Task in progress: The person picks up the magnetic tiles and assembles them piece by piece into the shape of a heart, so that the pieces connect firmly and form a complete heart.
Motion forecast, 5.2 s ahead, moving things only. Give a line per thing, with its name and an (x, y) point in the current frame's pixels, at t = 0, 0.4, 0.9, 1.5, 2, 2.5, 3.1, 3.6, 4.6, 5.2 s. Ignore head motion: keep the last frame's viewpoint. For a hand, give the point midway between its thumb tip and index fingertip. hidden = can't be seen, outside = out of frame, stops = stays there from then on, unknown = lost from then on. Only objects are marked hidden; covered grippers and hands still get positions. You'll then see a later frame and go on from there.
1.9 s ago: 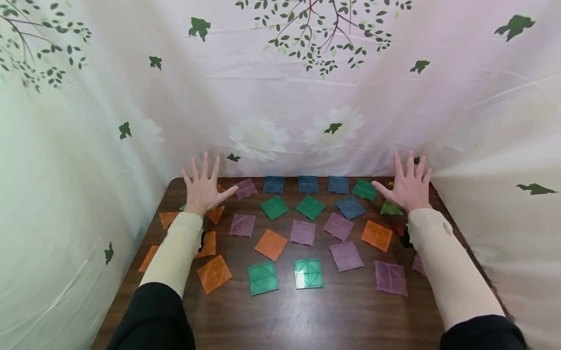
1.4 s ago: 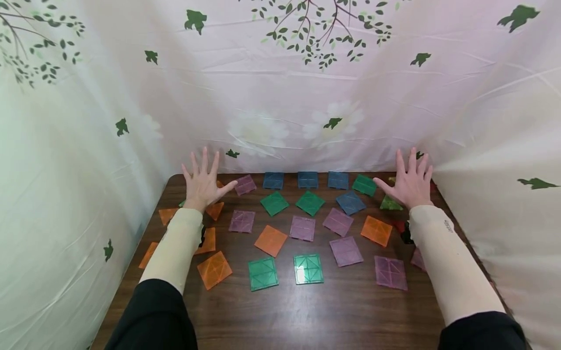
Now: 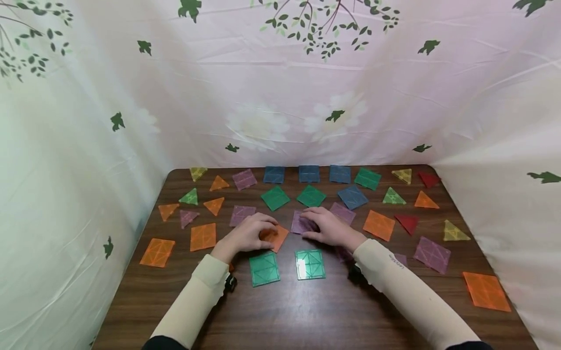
orange square magnetic tile: (274, 236) (275, 235) (278, 226) stops
green square magnetic tile: (265, 269) (265, 269) (265, 269) (265, 269) (265, 269) (265, 269) (264, 269) (273, 256) (279, 249) (279, 248)
left hand: (280, 242) (279, 243) (284, 231) (286, 229) (287, 228) (286, 227) (268, 277) (272, 264) (277, 258) (284, 240)

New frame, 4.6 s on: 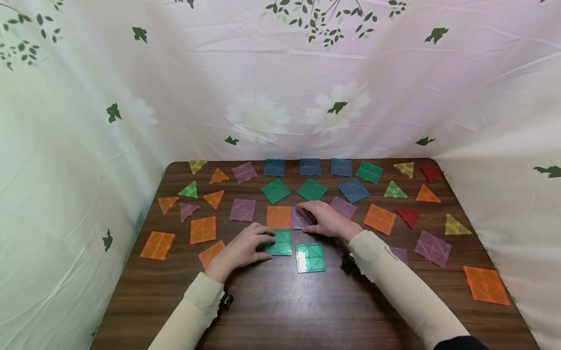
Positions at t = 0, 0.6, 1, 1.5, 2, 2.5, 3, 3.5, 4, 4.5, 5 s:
green square magnetic tile: (310, 258) (310, 258) (310, 257) (307, 249) (305, 243) stops
purple square magnetic tile: (243, 210) (243, 210) (243, 210) (243, 210) (243, 210) (243, 210) (245, 207) (245, 206) (244, 203) (263, 198) (273, 199)
left hand: (277, 252) (284, 233) (282, 233) (278, 233) (278, 233) (276, 229) (250, 206) (250, 205) (248, 202) (272, 200) (281, 201)
right hand: (303, 219) (305, 220) (310, 255) (311, 256) (307, 249) (304, 240) stops

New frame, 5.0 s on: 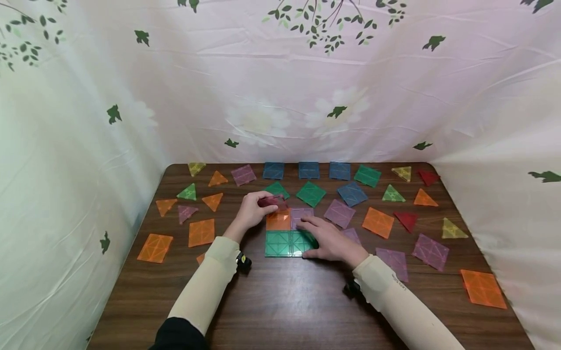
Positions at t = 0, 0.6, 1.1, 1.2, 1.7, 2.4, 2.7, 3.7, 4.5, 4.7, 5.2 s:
purple square magnetic tile: (339, 214) (339, 214) (339, 214) (339, 214) (339, 214) (339, 214) (339, 214) (337, 212) (307, 202) (302, 204) (302, 203)
right hand: (303, 241) (303, 242) (303, 242) (303, 242) (303, 241) (303, 242) (311, 228) (339, 211) (309, 203) (303, 203) (301, 203)

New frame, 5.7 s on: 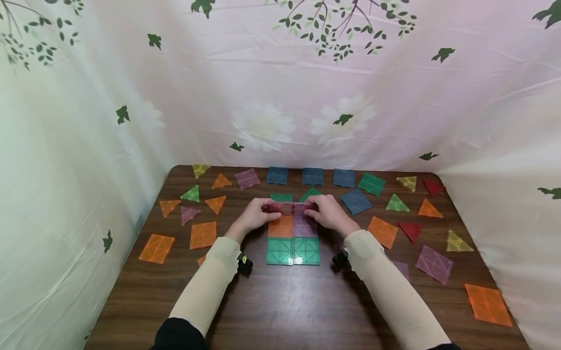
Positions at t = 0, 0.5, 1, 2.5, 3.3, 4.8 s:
green square magnetic tile: (281, 198) (281, 198) (281, 198) (258, 191) (261, 213) (268, 218)
left hand: (284, 212) (274, 201) (278, 201) (262, 195) (265, 221) (276, 220)

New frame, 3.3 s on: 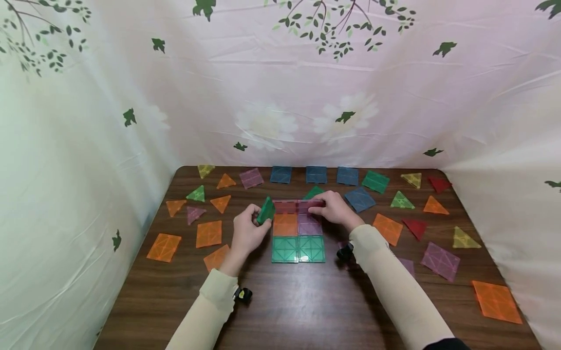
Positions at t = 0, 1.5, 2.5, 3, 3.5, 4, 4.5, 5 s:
green square magnetic tile: (314, 193) (314, 193) (317, 194) (317, 194) (325, 195) (339, 199) (324, 211) (321, 208)
left hand: (269, 219) (280, 218) (279, 220) (280, 220) (280, 219) (281, 214) stops
right hand: (312, 210) (313, 210) (326, 196) (327, 196) (331, 191) (347, 195) (331, 211) (329, 209)

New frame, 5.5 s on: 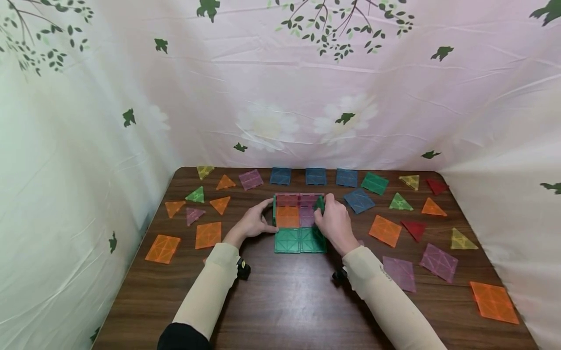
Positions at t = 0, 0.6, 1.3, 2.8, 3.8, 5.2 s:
purple square magnetic tile: (251, 180) (251, 180) (251, 180) (255, 180) (248, 173) (272, 240)
left hand: (281, 214) (281, 214) (280, 214) (260, 179) (253, 173) (277, 244)
right hand: (327, 208) (328, 212) (329, 211) (338, 226) (335, 228) (335, 232)

